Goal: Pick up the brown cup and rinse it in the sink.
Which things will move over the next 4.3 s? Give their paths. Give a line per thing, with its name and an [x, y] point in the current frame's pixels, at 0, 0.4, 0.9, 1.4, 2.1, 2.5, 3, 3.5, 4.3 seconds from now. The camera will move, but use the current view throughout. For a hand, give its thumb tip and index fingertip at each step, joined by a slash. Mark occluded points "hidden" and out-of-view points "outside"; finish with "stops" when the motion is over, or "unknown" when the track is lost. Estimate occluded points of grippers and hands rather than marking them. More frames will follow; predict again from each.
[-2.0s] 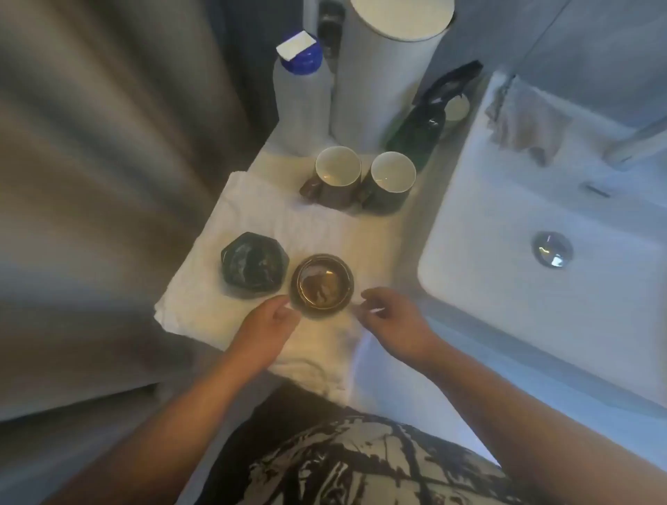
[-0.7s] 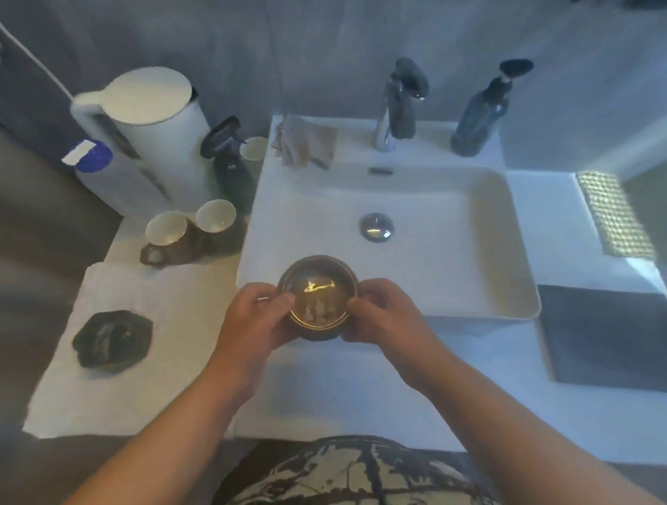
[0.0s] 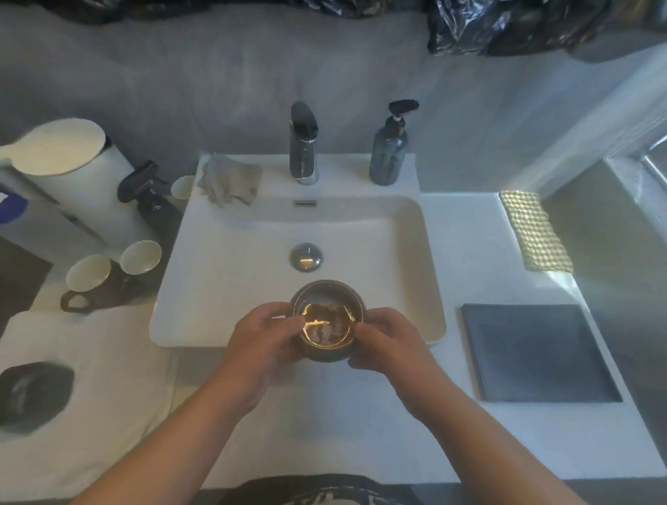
brown ceramic cup: [327, 320] [291, 256] [297, 212] [300, 207] [302, 213] [304, 216] [300, 217] [303, 215] [300, 208]
left hand: [303, 319]/[302, 310] [269, 255]/[269, 250] [277, 213]/[280, 211] [279, 208]/[284, 205] [282, 215]/[287, 209] [286, 219]/[292, 212] [288, 213]/[282, 208] [281, 220]/[293, 219] [290, 200]/[297, 203]
right hand: [352, 325]/[353, 323] [330, 210]/[336, 189] [312, 144]/[309, 125] [310, 129]/[312, 118] [322, 135]/[321, 106] [330, 215]/[316, 216] [325, 219]/[312, 223] [329, 208]/[322, 209] [310, 217]/[311, 203]

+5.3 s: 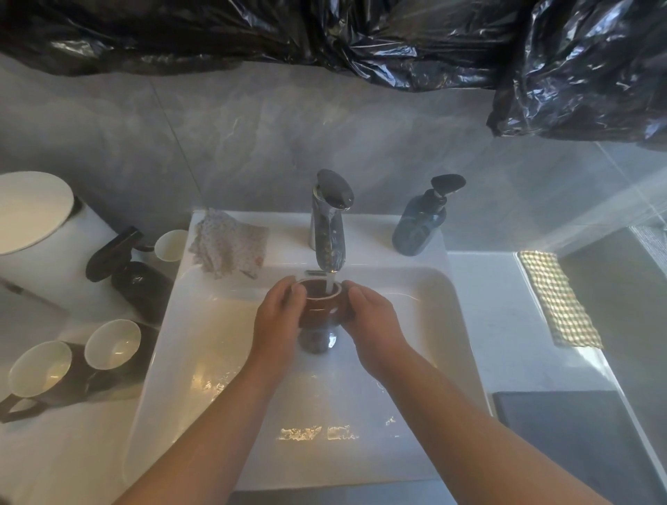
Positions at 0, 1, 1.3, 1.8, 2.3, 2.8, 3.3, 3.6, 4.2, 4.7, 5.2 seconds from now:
left hand: [309, 287]/[322, 282] [288, 274]/[317, 292] [289, 288]/[316, 302] [290, 287]/[315, 301] [294, 280]/[292, 287] [302, 284]/[295, 287] [291, 292]/[312, 276] [300, 283]/[313, 285] [337, 310]/[328, 280] [292, 286]/[317, 279] [304, 281]/[319, 283]
right hand: [351, 294]/[332, 300] [362, 276]/[345, 308] [353, 279]/[345, 302] [358, 279]/[342, 302] [338, 300]/[323, 305] [332, 303]/[322, 298] [350, 294]/[332, 289] [349, 291]/[332, 290] [344, 314]/[337, 285] [319, 317]/[323, 279] [338, 286]/[320, 282]

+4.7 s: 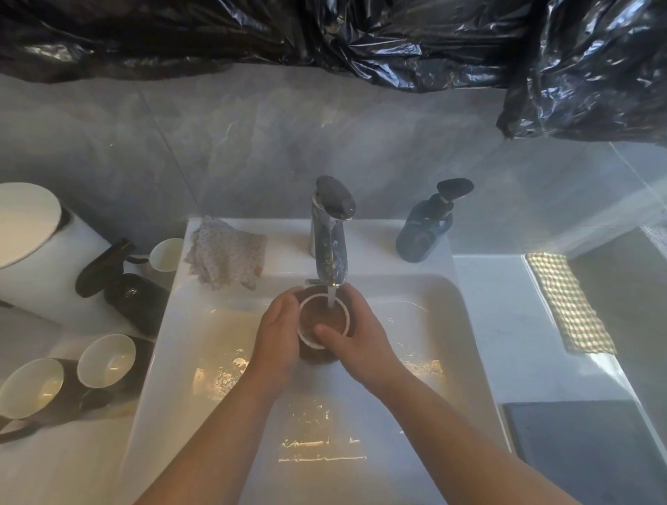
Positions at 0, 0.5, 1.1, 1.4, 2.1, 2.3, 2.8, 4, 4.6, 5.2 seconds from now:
brown ceramic cup: [323, 323] [320, 327] [324, 336] [323, 338] [316, 320] [317, 319] [335, 317] [332, 319] [334, 307] [332, 324]
left hand: [292, 298]/[318, 292] [305, 294]/[321, 295] [303, 291]/[318, 308] [312, 296]/[322, 315] [301, 306]/[320, 305] [301, 310]/[323, 312] [306, 293]/[323, 294] [310, 292]/[324, 295] [303, 307]/[331, 283] [299, 294]/[327, 296]
right hand: [320, 331]/[324, 290] [340, 298]/[322, 293] [347, 302]/[330, 313] [341, 299]/[324, 314] [341, 317]/[327, 293] [340, 310]/[332, 287] [365, 289]/[348, 310] [359, 303]/[331, 326] [361, 295]/[342, 289] [364, 297]/[339, 322]

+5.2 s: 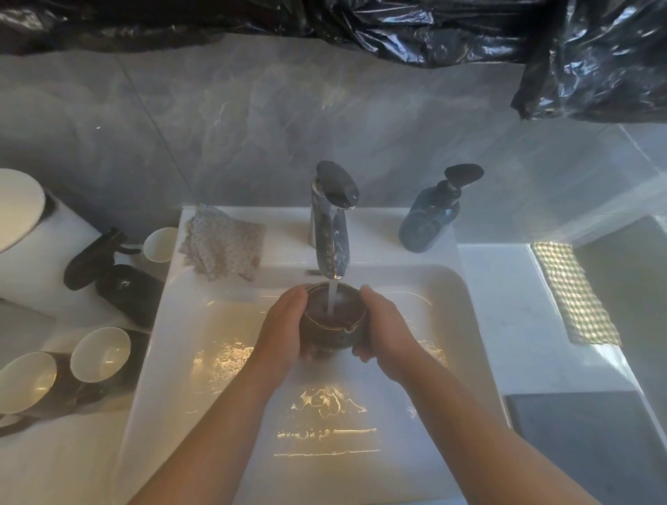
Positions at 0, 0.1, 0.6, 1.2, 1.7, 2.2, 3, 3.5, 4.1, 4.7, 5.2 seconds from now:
left hand: [299, 286]/[327, 288] [297, 284]/[324, 303] [302, 297]/[325, 291] [333, 311]/[328, 278] [314, 283]/[326, 290] [291, 291]/[321, 302] [314, 285]/[328, 293] [299, 290]/[326, 297] [291, 292]/[310, 297] [293, 291]/[316, 296] [297, 293]/[320, 297]
right hand: [366, 289]/[340, 315] [367, 290]/[342, 323] [360, 293]/[338, 298] [352, 295]/[335, 286] [352, 290]/[330, 300] [363, 295]/[337, 305] [354, 274]/[334, 289] [363, 285]/[335, 284] [337, 216]/[339, 184] [340, 210]/[345, 189] [342, 210]/[345, 191]

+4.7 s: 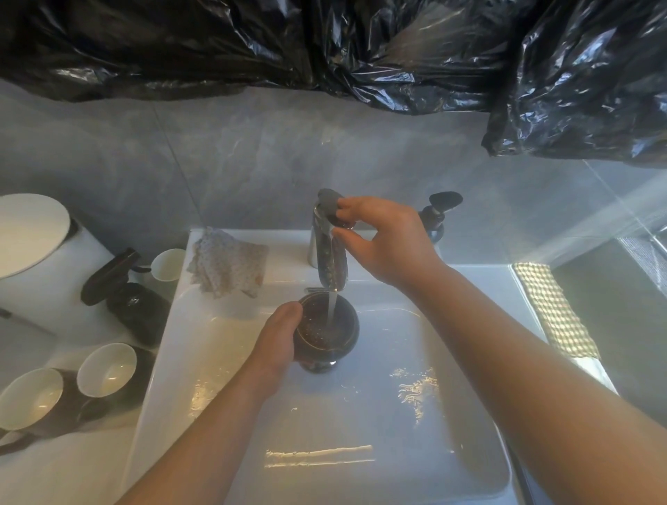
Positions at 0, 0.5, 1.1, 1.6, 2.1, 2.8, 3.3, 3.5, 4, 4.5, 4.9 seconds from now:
brown ceramic cup: [325, 327] [329, 332] [329, 340] [331, 341] [327, 331] [333, 339] [335, 346] [335, 355] [334, 357] [335, 345] [286, 380]
chrome faucet lever: [332, 206] [333, 208] [338, 219] stops
left hand: [295, 306]/[316, 310] [298, 308]/[320, 312] [298, 316]/[320, 318] [302, 328]/[331, 328] [296, 324]/[318, 329] [312, 333]/[323, 337] [332, 356]/[329, 338] [326, 372]/[324, 338] [327, 375]/[323, 340] [309, 333]/[328, 338] [258, 365]/[282, 364]
right hand: [339, 231]/[343, 212] [341, 231]/[344, 214] [372, 316]/[364, 322] [355, 323]/[337, 336] [357, 316]/[335, 322] [360, 338]/[346, 313] [347, 360]/[340, 319] [349, 374]/[342, 329] [349, 378]/[343, 335] [356, 337]/[341, 329] [316, 350]/[298, 368]

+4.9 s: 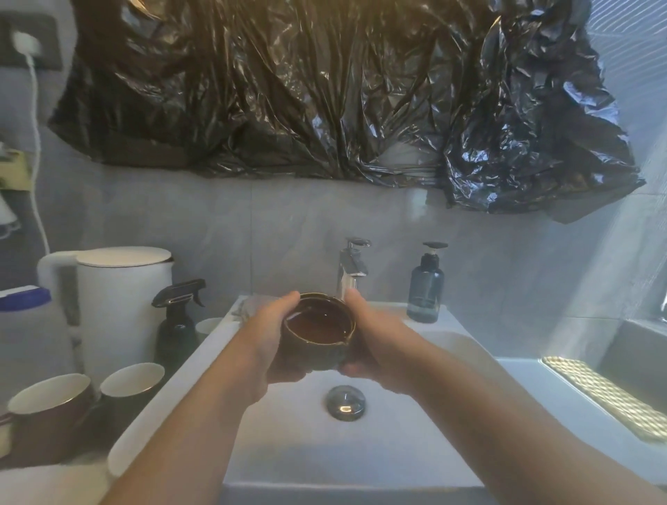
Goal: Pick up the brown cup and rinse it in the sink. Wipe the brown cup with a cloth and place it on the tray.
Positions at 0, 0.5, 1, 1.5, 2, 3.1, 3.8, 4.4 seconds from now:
brown ceramic cup: [317, 331] [208, 309] [231, 316] [322, 315] [362, 324] [362, 337] [356, 326] [355, 361]
gray cloth: [250, 307] [282, 315] [323, 325] [350, 333] [381, 350] [392, 317] [378, 373] [384, 405]
left hand: [298, 289]/[314, 313] [187, 281]/[195, 290] [211, 283]/[225, 290] [300, 285]/[351, 292] [367, 308]/[381, 291] [357, 342]/[388, 306] [337, 332]/[368, 306] [348, 347]/[379, 314]
right hand: [344, 293]/[327, 328] [264, 318]/[266, 318] [337, 285]/[318, 291] [361, 315]/[360, 300] [379, 309]/[388, 316] [376, 304]/[379, 317] [380, 303]/[377, 310] [359, 316]/[360, 318]

